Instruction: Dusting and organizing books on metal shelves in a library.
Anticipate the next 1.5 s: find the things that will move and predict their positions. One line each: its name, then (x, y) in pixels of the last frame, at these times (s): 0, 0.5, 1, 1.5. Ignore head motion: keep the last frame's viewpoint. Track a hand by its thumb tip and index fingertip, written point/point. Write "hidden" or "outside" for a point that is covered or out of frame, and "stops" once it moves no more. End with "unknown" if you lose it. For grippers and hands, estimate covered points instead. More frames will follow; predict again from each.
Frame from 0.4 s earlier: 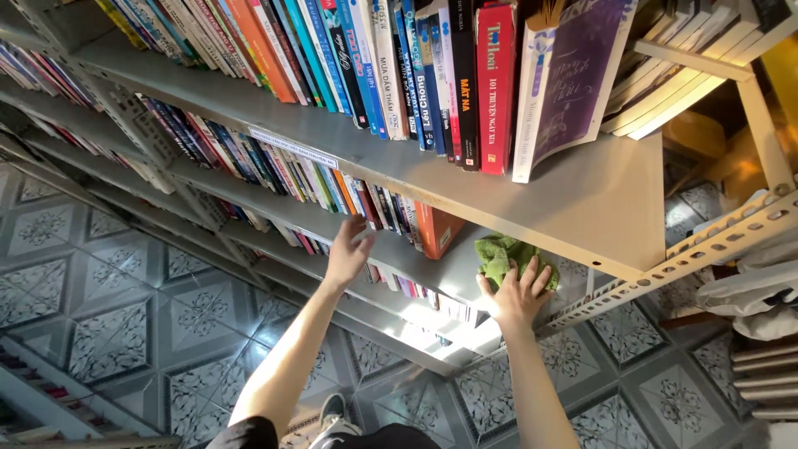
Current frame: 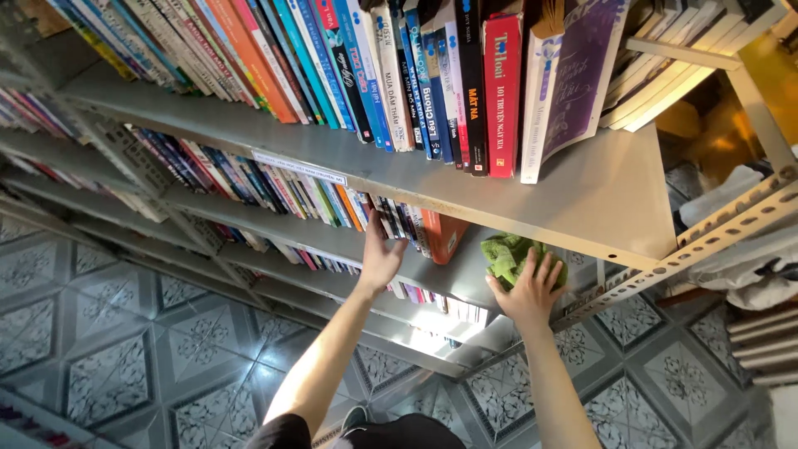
bunch of books with a thick orange book: (419, 228) (421, 229) (431, 230) (430, 244)
left hand: (404, 240)/(376, 208) (410, 238)/(374, 207) (414, 222)/(404, 191) (413, 232)/(411, 212)
right hand: (487, 278)/(532, 249) (435, 247)/(474, 214) (429, 238)/(454, 218) (424, 256)/(442, 237)

